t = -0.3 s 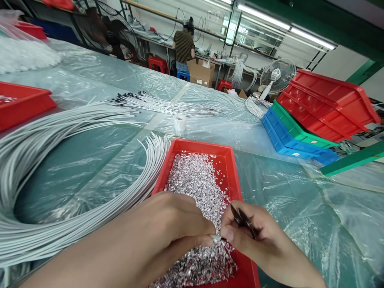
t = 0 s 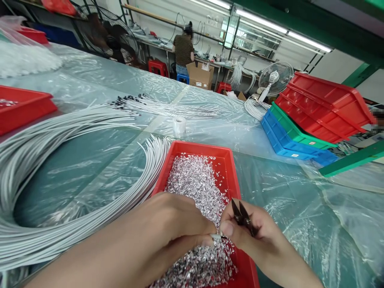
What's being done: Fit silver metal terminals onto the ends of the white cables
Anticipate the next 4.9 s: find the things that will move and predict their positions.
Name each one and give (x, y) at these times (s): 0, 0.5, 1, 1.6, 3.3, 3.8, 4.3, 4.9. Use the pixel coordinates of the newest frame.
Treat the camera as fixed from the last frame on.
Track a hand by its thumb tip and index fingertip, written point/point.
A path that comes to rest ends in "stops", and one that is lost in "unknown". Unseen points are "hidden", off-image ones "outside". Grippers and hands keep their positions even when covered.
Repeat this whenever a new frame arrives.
dark metal snips: (244, 218) (242, 214) (261, 245) (258, 249) hidden hidden hidden (245, 197)
white cable: (216, 237) (216, 231) (217, 223) (217, 220) hidden hidden hidden hidden
left hand: (213, 233)/(208, 258) (215, 230)/(216, 242) (215, 222)/(211, 241) (217, 220)/(207, 243) unknown
right hand: (217, 234)/(230, 238) (221, 227)/(222, 228) (226, 228)/(227, 223) (229, 223)/(223, 223) unknown

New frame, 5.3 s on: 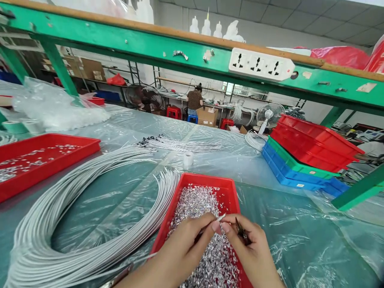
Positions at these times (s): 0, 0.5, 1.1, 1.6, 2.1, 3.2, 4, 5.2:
dark metal snips: (242, 233) (223, 230) (219, 234) (218, 234) (216, 241) (240, 257) (242, 246) (238, 241)
white cable: (216, 222) (214, 232) (214, 234) (214, 237) (211, 239) (217, 250) (221, 256) (219, 251)
left hand: (218, 224)/(209, 245) (210, 236)/(212, 253) (211, 239)/(215, 256) (206, 243)/(217, 239) unknown
right hand: (223, 223)/(218, 228) (225, 233)/(213, 233) (222, 235)/(210, 243) (220, 235)/(210, 232) (216, 240)/(205, 240) (226, 258)/(217, 255) (224, 252)/(232, 259) (219, 246)/(225, 251)

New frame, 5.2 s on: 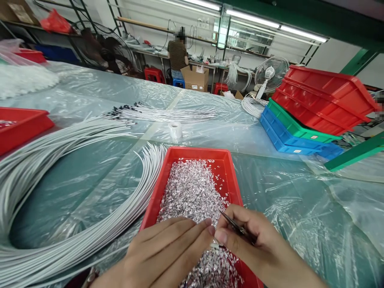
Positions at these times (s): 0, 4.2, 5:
dark metal snips: (239, 228) (263, 219) (232, 214)
white cable: hidden (149, 188) (209, 213)
left hand: (190, 254)/(218, 239) (136, 198)/(143, 207) (207, 229)/(210, 243)
right hand: (214, 237)/(223, 240) (236, 215)/(239, 223) (233, 223)/(221, 213)

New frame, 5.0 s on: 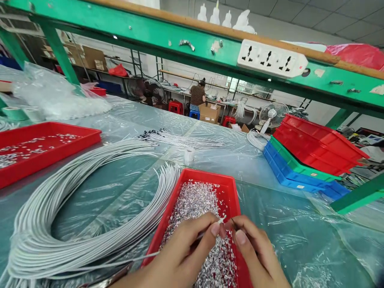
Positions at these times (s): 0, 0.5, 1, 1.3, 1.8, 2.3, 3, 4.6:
dark metal snips: (234, 227) (231, 238) (228, 238) (227, 240) (225, 239) (236, 243) (251, 249) (239, 234)
white cable: (217, 223) (221, 235) (222, 237) (222, 238) (224, 244) (212, 237) (225, 239) (220, 253)
left hand: (217, 232)/(216, 248) (217, 239)/(223, 244) (218, 245)/(227, 244) (213, 248)/(227, 239) (206, 270)/(224, 256) (197, 244)/(212, 235) (211, 239)/(224, 239) (204, 251)/(217, 246)
right hand: (234, 233)/(226, 227) (230, 243)/(213, 235) (232, 242)/(210, 241) (229, 243)/(210, 239) (227, 244)/(212, 231) (219, 229)/(212, 220) (234, 247)/(229, 244) (219, 251)/(226, 248)

